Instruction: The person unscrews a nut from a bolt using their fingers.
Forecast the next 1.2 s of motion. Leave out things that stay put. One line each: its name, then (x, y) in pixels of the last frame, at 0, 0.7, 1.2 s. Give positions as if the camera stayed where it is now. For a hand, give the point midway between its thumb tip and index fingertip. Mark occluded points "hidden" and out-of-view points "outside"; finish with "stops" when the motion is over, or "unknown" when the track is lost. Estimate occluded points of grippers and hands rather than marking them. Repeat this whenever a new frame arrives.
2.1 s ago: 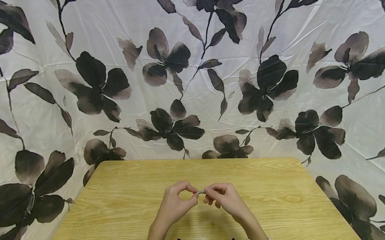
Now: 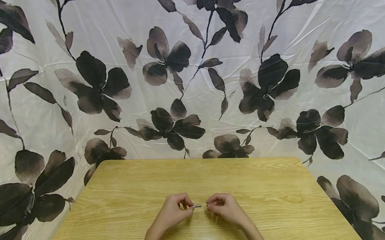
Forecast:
small silver bolt: (197, 206) (197, 214) (197, 216)
small silver nut: (208, 205) (205, 213) (204, 216)
left hand: (188, 207) (189, 213) (189, 216)
right hand: (201, 204) (198, 213) (199, 214)

